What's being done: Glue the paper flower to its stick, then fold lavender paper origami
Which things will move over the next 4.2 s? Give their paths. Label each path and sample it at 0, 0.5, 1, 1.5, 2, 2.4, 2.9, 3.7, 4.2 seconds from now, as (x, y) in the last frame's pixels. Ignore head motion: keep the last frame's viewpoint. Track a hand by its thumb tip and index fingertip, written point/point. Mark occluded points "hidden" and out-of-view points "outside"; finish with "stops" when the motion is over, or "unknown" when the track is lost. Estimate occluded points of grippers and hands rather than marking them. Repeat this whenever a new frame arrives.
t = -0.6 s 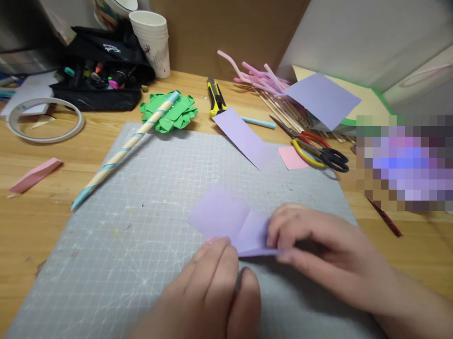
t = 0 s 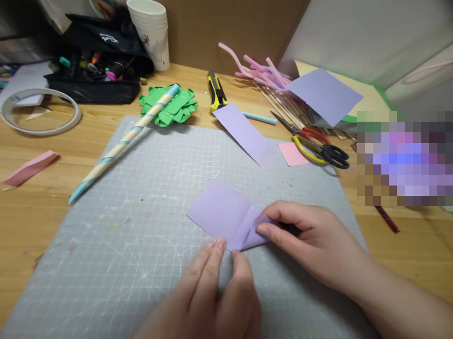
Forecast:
left hand: (239, 297)/(245, 276) (242, 301)/(247, 275) (242, 304)/(246, 276) (245, 306)/(247, 276) (247, 294)/(252, 266) (247, 296)/(255, 271) (249, 297)/(256, 275) (244, 292)/(247, 279) (244, 295)/(248, 285)
right hand: (260, 226)/(262, 237) (257, 219)/(254, 220) (262, 215)/(264, 212) (261, 216)/(265, 220) (260, 217)/(264, 220) (260, 216)/(264, 219) (259, 217)/(263, 220) (258, 216)/(252, 220) (260, 220)/(258, 229)

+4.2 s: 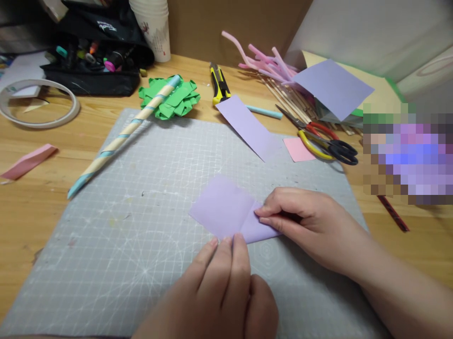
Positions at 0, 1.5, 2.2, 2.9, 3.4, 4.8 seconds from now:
creased lavender origami paper: (231, 211) (245, 218) (243, 219) (244, 217) (245, 219) (246, 215)
left hand: (247, 293)/(251, 283) (238, 225)/(248, 227) (235, 227)/(247, 223) (242, 233)/(251, 230) (236, 227)/(255, 226) (237, 224)/(248, 229)

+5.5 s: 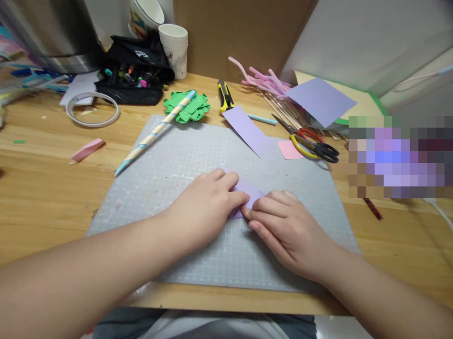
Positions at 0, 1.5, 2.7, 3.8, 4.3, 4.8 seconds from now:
creased lavender origami paper: (243, 193) (250, 200) (249, 197) (238, 195) stops
left hand: (237, 203)/(245, 204) (236, 206)/(247, 202) (232, 200)/(247, 202) (230, 236)/(235, 228) (230, 231)/(238, 225) (231, 229)/(241, 212)
right hand: (255, 225)/(247, 225) (251, 241)/(237, 216) (275, 211)/(266, 195) (272, 216)/(270, 222) (276, 209)/(275, 219) (264, 196)/(271, 213)

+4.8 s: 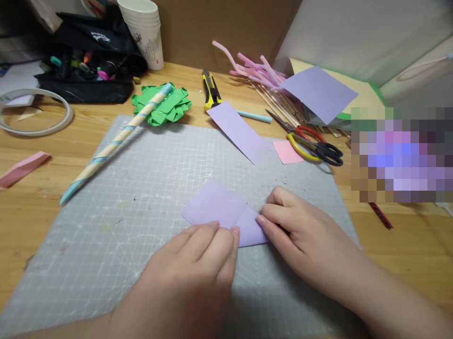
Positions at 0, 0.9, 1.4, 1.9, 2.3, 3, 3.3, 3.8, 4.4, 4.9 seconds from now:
creased lavender origami paper: (226, 212) (227, 206) (238, 219) (252, 224) (244, 226) (245, 226) (239, 227) (223, 268) (229, 325) (236, 299)
left hand: (221, 267)/(233, 238) (236, 248)/(246, 226) (234, 234)/(254, 218) (231, 238)/(251, 219) (232, 241)/(252, 217) (236, 244)/(254, 216) (239, 256)/(246, 214) (225, 272)/(229, 279) (224, 293)/outside (232, 287)/(210, 326)
right hand: (260, 216)/(270, 237) (260, 218)/(271, 237) (262, 217)/(268, 228) (232, 276)/(229, 231) (254, 284)/(252, 229) (298, 253)/(287, 250) (265, 245)/(255, 231) (250, 294)/(252, 300) (296, 282)/(315, 321) (325, 254)/(349, 275)

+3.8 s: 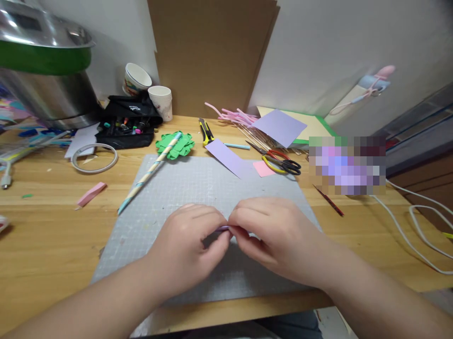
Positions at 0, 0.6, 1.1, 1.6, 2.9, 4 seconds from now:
creased lavender origami paper: (224, 228) (229, 247) (233, 247) (212, 242) (247, 224) (234, 231)
left hand: (226, 231)/(228, 236) (224, 228)/(216, 253) (228, 229)/(220, 252) (224, 211)/(212, 216) (212, 216)/(203, 224) (218, 238)/(227, 239)
right hand: (237, 232)/(239, 238) (258, 229)/(266, 241) (279, 221)/(291, 230) (217, 210)/(222, 224) (258, 181)/(261, 191) (253, 249)/(240, 241)

